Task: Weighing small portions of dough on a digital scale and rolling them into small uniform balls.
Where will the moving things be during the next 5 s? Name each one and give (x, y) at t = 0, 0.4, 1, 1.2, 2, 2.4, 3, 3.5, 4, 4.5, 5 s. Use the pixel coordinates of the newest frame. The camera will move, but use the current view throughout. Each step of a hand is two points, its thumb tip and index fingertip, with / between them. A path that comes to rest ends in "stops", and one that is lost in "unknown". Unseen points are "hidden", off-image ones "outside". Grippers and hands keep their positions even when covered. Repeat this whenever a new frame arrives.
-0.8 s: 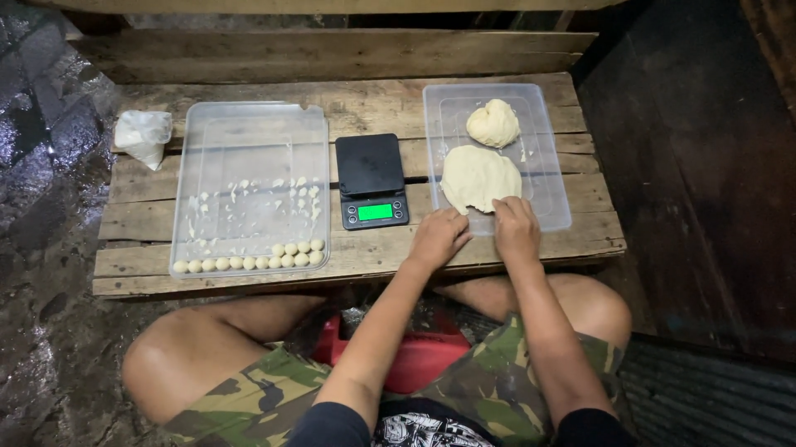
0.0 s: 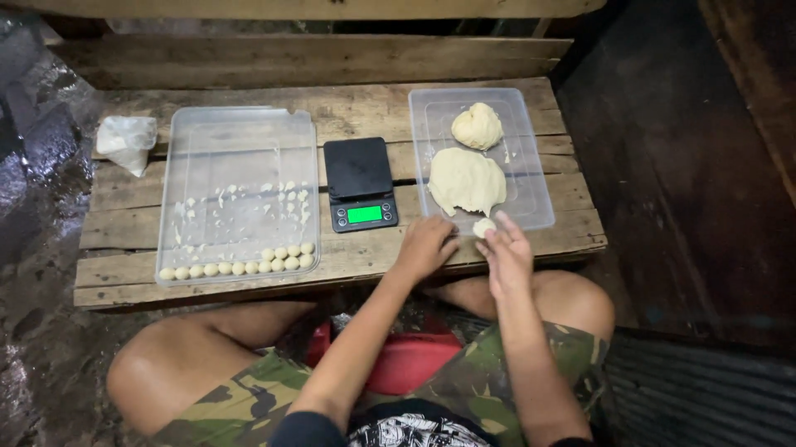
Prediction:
small piece of dough: (484, 227) (425, 252) (410, 263) (403, 265) hidden hidden (409, 277) (383, 235) (352, 169) stops
left hand: (458, 243)/(453, 234) (419, 263)/(424, 265) (414, 266)/(411, 256) (409, 265)/(403, 255) (409, 286)/(404, 249) (407, 291)/(402, 252) (408, 274)/(408, 269) (389, 234)/(386, 237) (368, 229)/(370, 205) (404, 296)/(409, 281) (395, 294)/(386, 304)
right hand: (486, 232)/(496, 214) (429, 263)/(438, 239) (424, 263)/(427, 244) (411, 273)/(419, 244) (411, 275)/(406, 267) (406, 278)/(403, 271) (407, 269)/(412, 262) (421, 257)/(425, 239) (419, 260)/(423, 243) (410, 274)/(422, 239) (416, 264)/(419, 242)

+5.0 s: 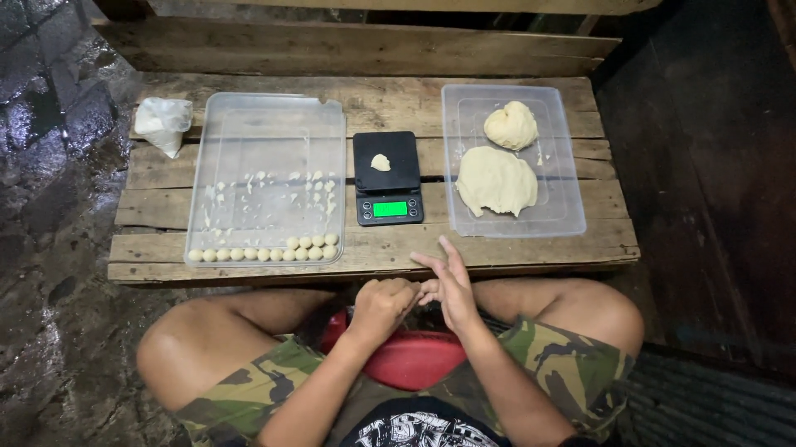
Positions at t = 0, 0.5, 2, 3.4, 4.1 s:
right hand: (440, 262)/(444, 239) (479, 231)/(492, 225) (506, 221)/(519, 220) (413, 167)/(420, 156) (496, 257)/(505, 239)

